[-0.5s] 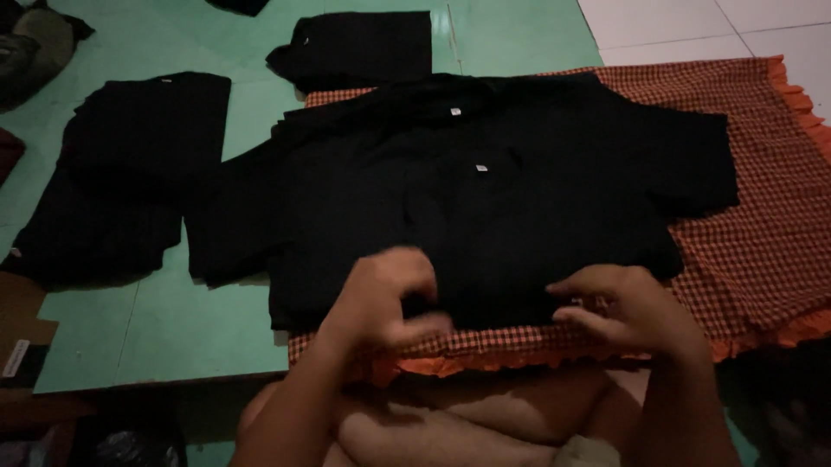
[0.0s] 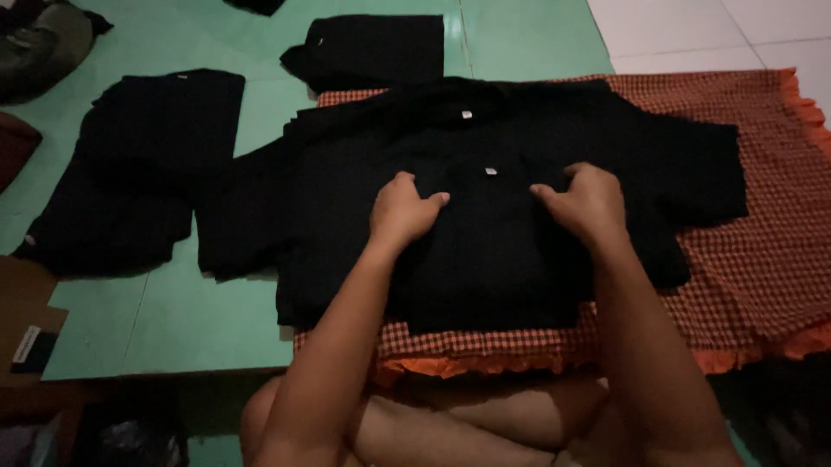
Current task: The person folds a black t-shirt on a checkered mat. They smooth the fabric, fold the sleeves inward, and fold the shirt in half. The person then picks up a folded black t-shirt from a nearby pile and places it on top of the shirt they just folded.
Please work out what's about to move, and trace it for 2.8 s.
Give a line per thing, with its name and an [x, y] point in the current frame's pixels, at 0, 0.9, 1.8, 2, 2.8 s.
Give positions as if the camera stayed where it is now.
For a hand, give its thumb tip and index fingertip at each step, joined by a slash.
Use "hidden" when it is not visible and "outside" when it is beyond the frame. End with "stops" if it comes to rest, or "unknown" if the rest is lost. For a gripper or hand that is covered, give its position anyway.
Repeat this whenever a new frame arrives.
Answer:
folded black t-shirt: [491, 246] [474, 251] [478, 263] [479, 260] [472, 252]
left hand: [441, 195]/[409, 178] [453, 260]/[432, 211] [413, 335]/[406, 330] [413, 337]/[411, 331] [405, 201]/[373, 173]
right hand: [540, 188]/[570, 175] [537, 260]/[544, 221] [549, 335]/[544, 325] [546, 334]/[542, 328] [528, 206]/[555, 161]

